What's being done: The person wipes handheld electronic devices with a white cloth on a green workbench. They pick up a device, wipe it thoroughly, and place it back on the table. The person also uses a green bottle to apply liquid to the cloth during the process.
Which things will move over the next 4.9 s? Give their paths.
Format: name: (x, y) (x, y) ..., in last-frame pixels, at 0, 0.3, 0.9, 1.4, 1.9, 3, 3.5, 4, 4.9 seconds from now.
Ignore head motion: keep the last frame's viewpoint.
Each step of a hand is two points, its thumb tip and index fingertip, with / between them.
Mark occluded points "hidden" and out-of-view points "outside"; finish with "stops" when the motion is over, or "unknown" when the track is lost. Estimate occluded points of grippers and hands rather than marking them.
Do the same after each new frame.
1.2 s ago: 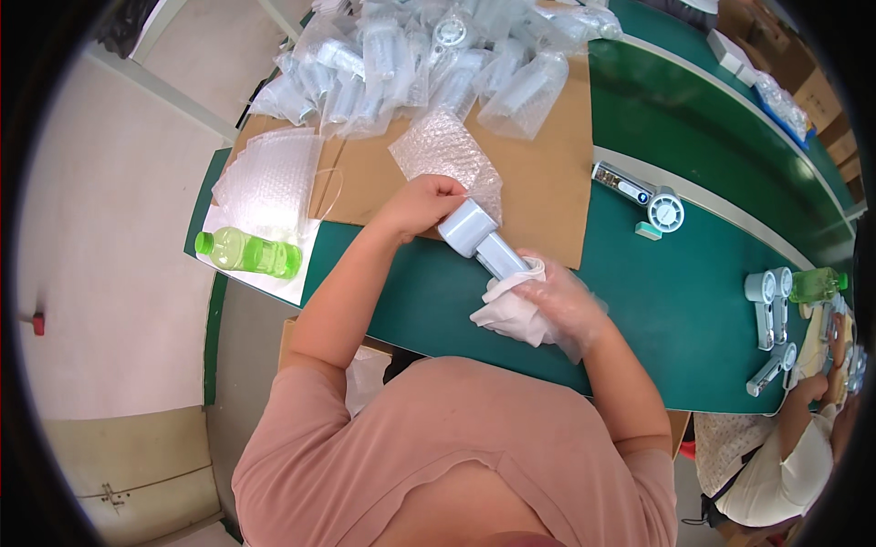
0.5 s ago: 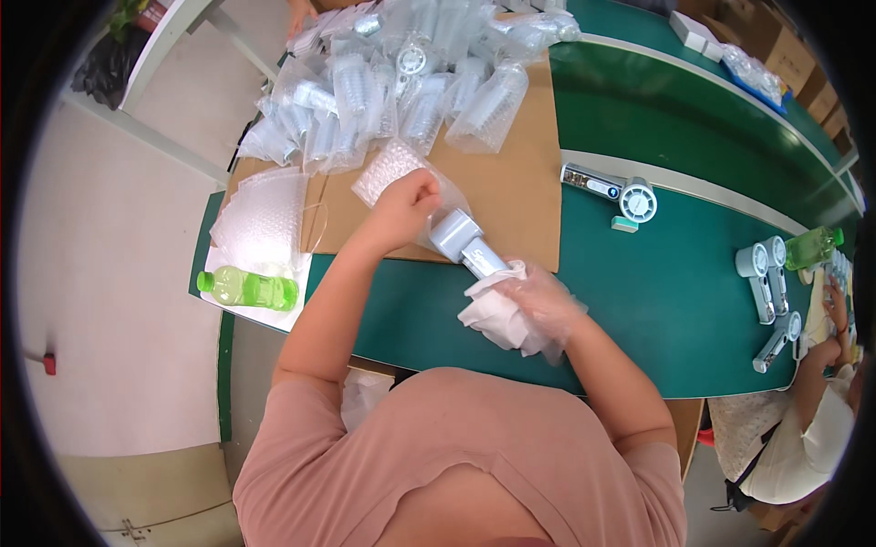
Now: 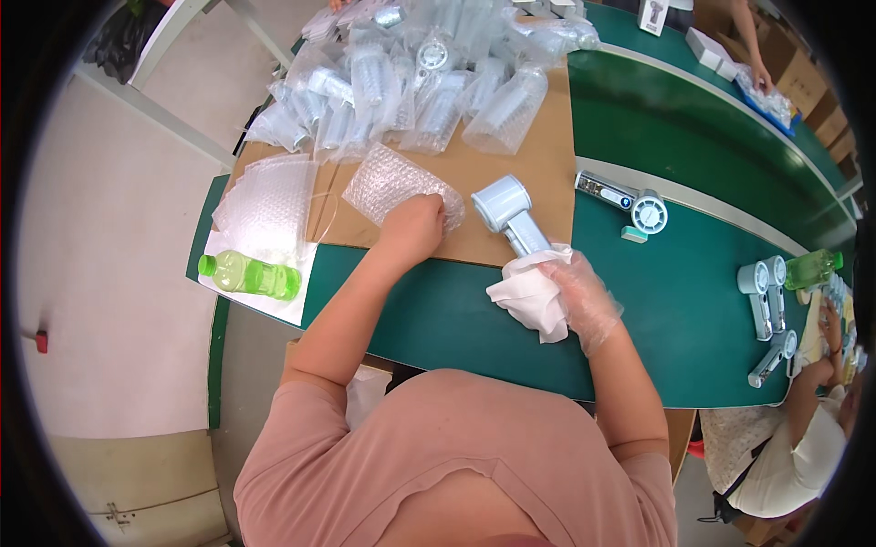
light blue handheld fan: (515, 220) (508, 224) (473, 256) (537, 209) (538, 200) (474, 111) hidden hidden hidden
bubble wrap pouch: (397, 189) (396, 201) (407, 200) (528, 130) (527, 151) (466, 99) hidden hidden hidden
white cloth: (532, 294) (528, 297) (513, 316) (531, 288) (519, 280) (643, 332) (782, 331) (730, 289) (500, 212)
light blue handheld fan: (757, 295) (757, 295) (757, 295) (757, 295) (757, 295) (757, 295) (757, 295) (755, 281) (393, 200)
left hand: (445, 216)/(435, 211) (448, 212)/(442, 210) (449, 222)/(446, 227) (522, 257)/(523, 239) (508, 233)/(515, 230) (407, 23)/(409, 26) (415, 123)/(410, 97) (481, 243)/(488, 232) (415, 224)/(408, 214)
right hand: (540, 260)/(541, 244) (536, 266)/(532, 246) (507, 286)/(500, 278) (543, 254)/(541, 233) (545, 246)/(527, 236) (681, 319)/(664, 269) (789, 332)/(800, 311) (742, 287)/(754, 284) (543, 202)/(552, 177)

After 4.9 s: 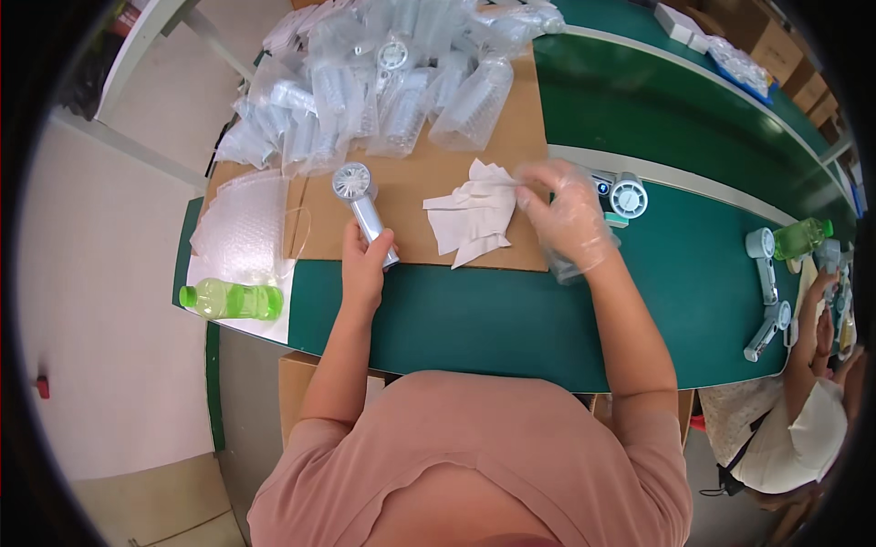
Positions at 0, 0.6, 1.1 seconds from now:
white cloth: (472, 212) (503, 201) (456, 232)
light blue handheld fan: (364, 211) (381, 213) (427, 270)
left hand: (388, 232)/(381, 222) (405, 240)/(392, 219) (446, 276)/(422, 245)
right hand: (515, 197)/(522, 171) (531, 167)/(530, 162) (459, 193)/(458, 152)

